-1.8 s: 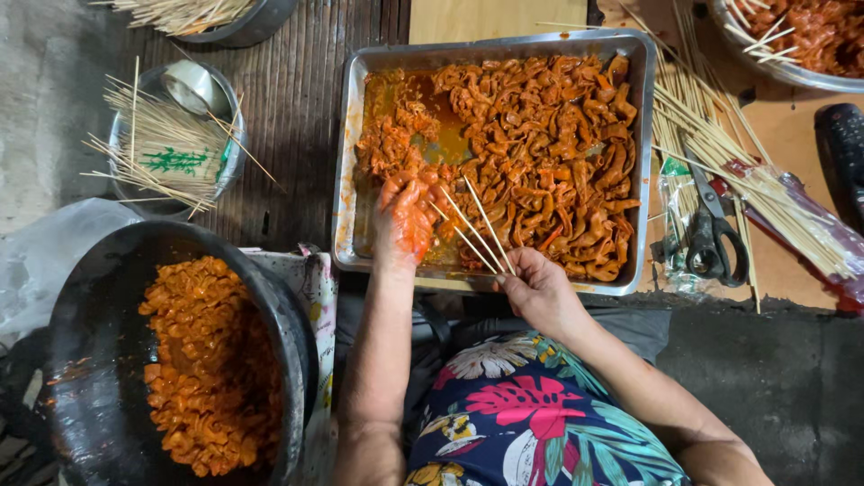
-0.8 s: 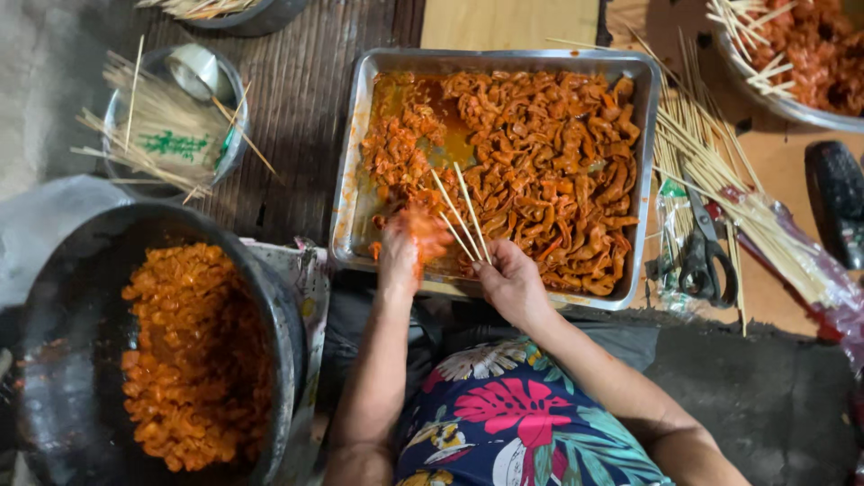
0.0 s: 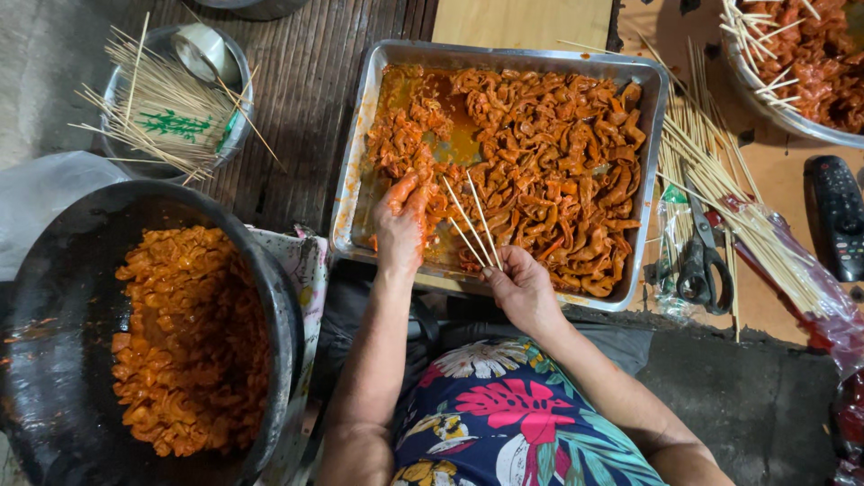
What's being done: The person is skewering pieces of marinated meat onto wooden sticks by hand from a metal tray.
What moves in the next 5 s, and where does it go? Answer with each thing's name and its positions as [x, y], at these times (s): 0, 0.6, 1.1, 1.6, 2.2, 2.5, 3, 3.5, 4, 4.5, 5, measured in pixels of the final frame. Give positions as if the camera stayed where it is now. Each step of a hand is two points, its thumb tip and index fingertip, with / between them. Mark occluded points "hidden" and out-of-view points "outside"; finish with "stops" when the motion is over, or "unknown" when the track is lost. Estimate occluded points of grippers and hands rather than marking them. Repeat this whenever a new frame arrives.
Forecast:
bunch of wooden skewers: [477, 229] [522, 226] [691, 257] [602, 240] [563, 234] [555, 230] [537, 223] [517, 225] [515, 214] [497, 217] [487, 218]
piece of marinated meat: [424, 196] [511, 241] [664, 257] hidden hidden hidden hidden hidden hidden hidden hidden
piece of marinated meat: hidden hidden [591, 178] [553, 182] [540, 220] [543, 248] [524, 242] hidden hidden hidden hidden
piece of marinated meat: hidden hidden hidden hidden hidden [450, 127] [470, 170] [470, 178] [460, 183] [445, 196] [441, 186]
left hand: [423, 189]/[420, 171] [507, 238]/[518, 216] [599, 204]/[602, 213] [558, 195]/[572, 176] [532, 225]/[550, 198] [454, 158]/[466, 136] [472, 159]/[474, 151] [471, 176]/[476, 163] [462, 190]/[458, 172] [442, 187]/[447, 170] [438, 188]/[446, 168]
right hand: [487, 270]/[488, 272] [535, 276]/[532, 269] [672, 294]/[671, 292] [603, 287]/[606, 283] [567, 279]/[571, 276] [563, 275]/[567, 274] [546, 273]/[548, 271] [529, 273]/[529, 267] [517, 260]/[518, 261] [501, 260]/[503, 264] [499, 263]/[499, 265]

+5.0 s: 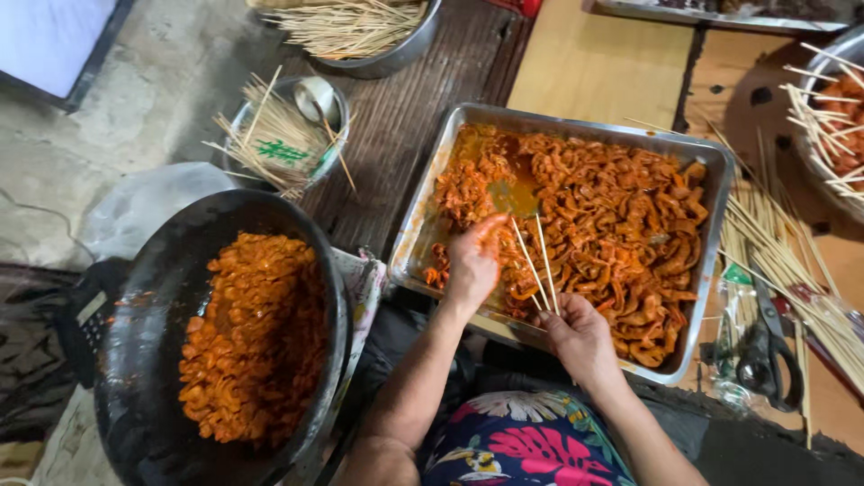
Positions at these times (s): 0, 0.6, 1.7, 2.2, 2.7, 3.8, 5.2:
bunch of wooden skewers: [537, 267] [568, 279] [696, 298] [615, 286] [559, 282] [609, 292] [629, 290]
piece of marinated meat: [497, 232] [543, 261] hidden hidden hidden hidden hidden
piece of marinated meat: hidden hidden [625, 219] [541, 235] [503, 231] hidden hidden
left hand: [494, 234]/[504, 217] [538, 265]/[548, 236] [628, 230]/[628, 224] [544, 226]/[553, 224] [501, 224]/[507, 209] [513, 199]/[519, 184] [536, 185]/[541, 178]
right hand: [544, 311]/[544, 314] [580, 327]/[576, 331] [693, 345]/[690, 348] [616, 337]/[609, 333] [569, 332]/[564, 336] [619, 344]/[612, 339] [636, 341]/[630, 339]

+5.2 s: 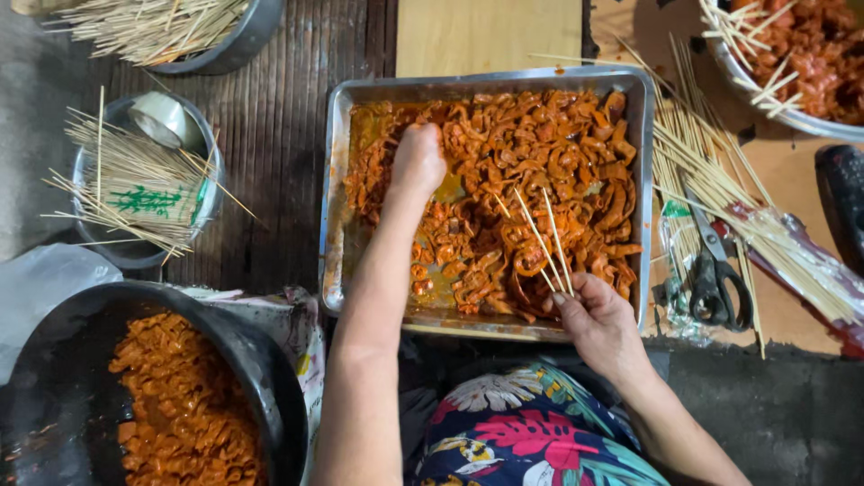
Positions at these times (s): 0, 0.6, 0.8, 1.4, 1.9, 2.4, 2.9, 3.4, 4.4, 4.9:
bunch of wooden skewers: [543, 246] [490, 249] [481, 247] [478, 238] [474, 246] [465, 253] [458, 259] [449, 253] [774, 183] outside
piece of marinated meat: [424, 126] [423, 195] [421, 203] [416, 214] [421, 216] [406, 216] [392, 233] [394, 232] hidden hidden
left hand: [432, 145]/[435, 136] [416, 193]/[416, 178] [418, 200]/[417, 189] [402, 228]/[402, 216] [410, 208]/[410, 191] [398, 218]/[401, 201] [387, 232]/[386, 218] [375, 231]/[367, 202] [446, 241]/[434, 219] [442, 257]/[430, 236]
right hand: [559, 297]/[553, 296] [512, 298]/[506, 299] [504, 297]/[496, 297] [492, 289]/[487, 292] [486, 292]/[482, 296] [481, 300]/[475, 297] [487, 305]/[482, 301] [471, 299]/[470, 300] [737, 259]/[717, 262] outside

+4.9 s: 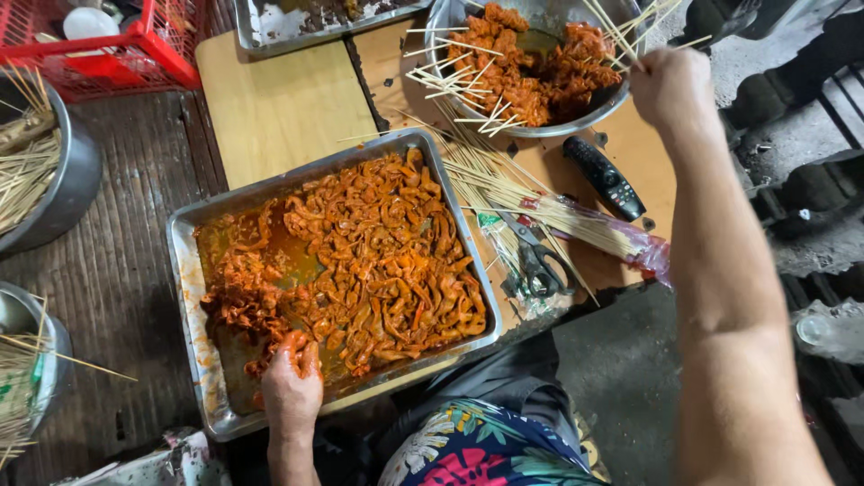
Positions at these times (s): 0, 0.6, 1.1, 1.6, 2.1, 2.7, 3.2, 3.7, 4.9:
bunch of wooden skewers: [621, 34] outside [671, 64] [639, 82] [565, 152] [512, 275] [416, 297] [417, 283] [327, 320]
round steel bowl of skewered meat: [535, 54] [535, 54] [535, 54] [523, 53] [509, 82] [484, 105] stops
piece of marinated meat: hidden hidden hidden hidden hidden hidden hidden [212, 242] [264, 308]
left hand: [313, 346]/[295, 331] [311, 341]/[296, 333] [308, 342]/[294, 334] [312, 343]/[295, 333] [328, 342]/[311, 331] [332, 334]/[319, 324] [323, 318]/[310, 304] [241, 253]/[239, 242] [277, 330]/[268, 301]
right hand: [640, 72]/[637, 68] outside [648, 102]/[633, 122] [613, 112]/[599, 120] [548, 160]/[531, 162] [500, 291]/[480, 297] [431, 352]/[416, 360] [448, 333]/[435, 328] [372, 357]/[371, 358]

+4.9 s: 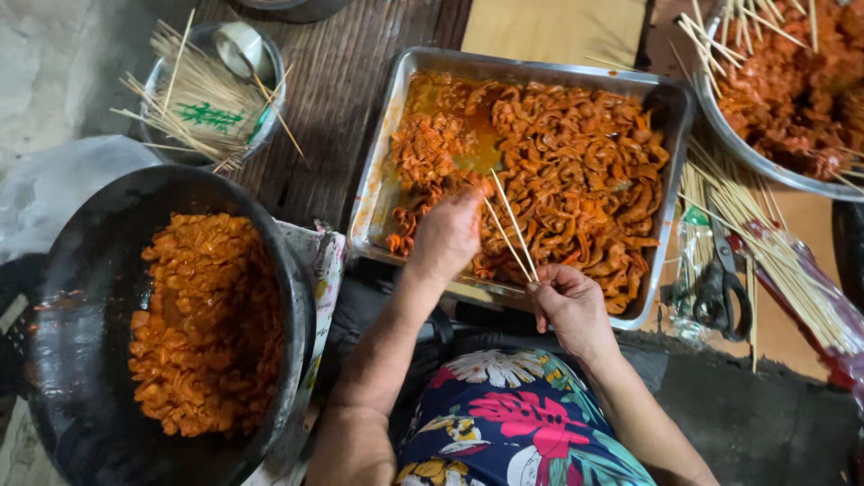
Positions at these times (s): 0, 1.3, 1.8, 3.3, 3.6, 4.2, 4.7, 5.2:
bunch of wooden skewers: [510, 229] [479, 238] [477, 239] [485, 234] [486, 236] [483, 247] stops
piece of marinated meat: [475, 188] [421, 193] [425, 202] [441, 198] [439, 196] [424, 196] stops
left hand: [473, 213]/[484, 183] [411, 190]/[415, 175] [425, 211]/[434, 191] [429, 195]/[438, 181] [421, 191]/[429, 181] [404, 181]/[412, 172] [422, 204]/[430, 178] [421, 218]/[430, 187]
right hand: [532, 284]/[530, 284] [510, 289]/[509, 283] [508, 287]/[505, 290] [511, 282]/[509, 282] [513, 286]/[510, 286] [514, 295]/[512, 290] stops

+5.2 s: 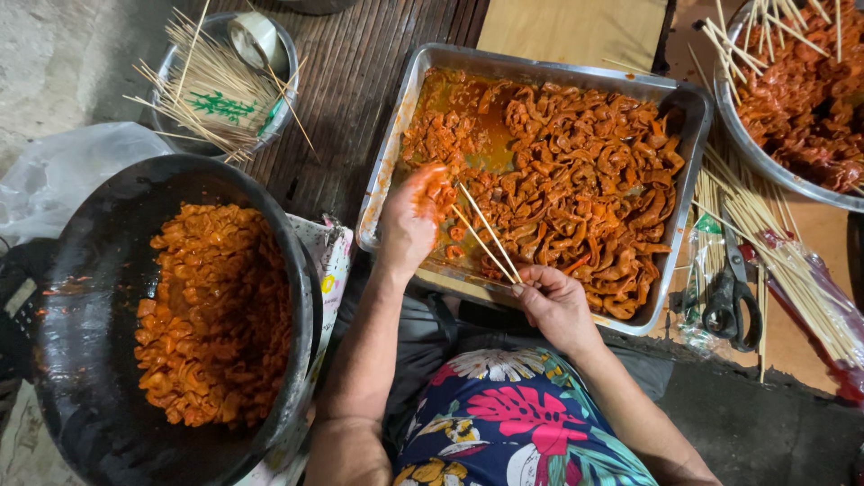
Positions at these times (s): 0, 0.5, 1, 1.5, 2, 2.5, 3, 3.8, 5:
bunch of wooden skewers: [487, 238] [485, 240] [486, 248] [491, 248] [504, 245] [598, 199] [606, 208] [548, 219] [603, 222]
piece of marinated meat: [440, 188] [436, 201] [431, 202] [448, 221] [485, 228] [584, 222] [597, 231] [548, 242] [593, 244]
piece of marinated meat: hidden hidden hidden hidden hidden [520, 126] [519, 153] [501, 169] hidden
left hand: [431, 206]/[441, 175] [424, 214]/[439, 186] [431, 223]/[446, 202] [440, 232]/[455, 207] [478, 242]/[487, 212] [517, 143]/[529, 131] [517, 160]/[520, 142] [500, 172]/[498, 155] [529, 124]/[527, 128]
right hand: [519, 288]/[517, 281] [514, 291]/[513, 287] [523, 292]/[520, 288] [521, 293]/[519, 294] [527, 288]/[526, 287] [600, 258]/[605, 262] [609, 266]/[613, 270] [567, 277]/[571, 274] [616, 283]/[624, 290]

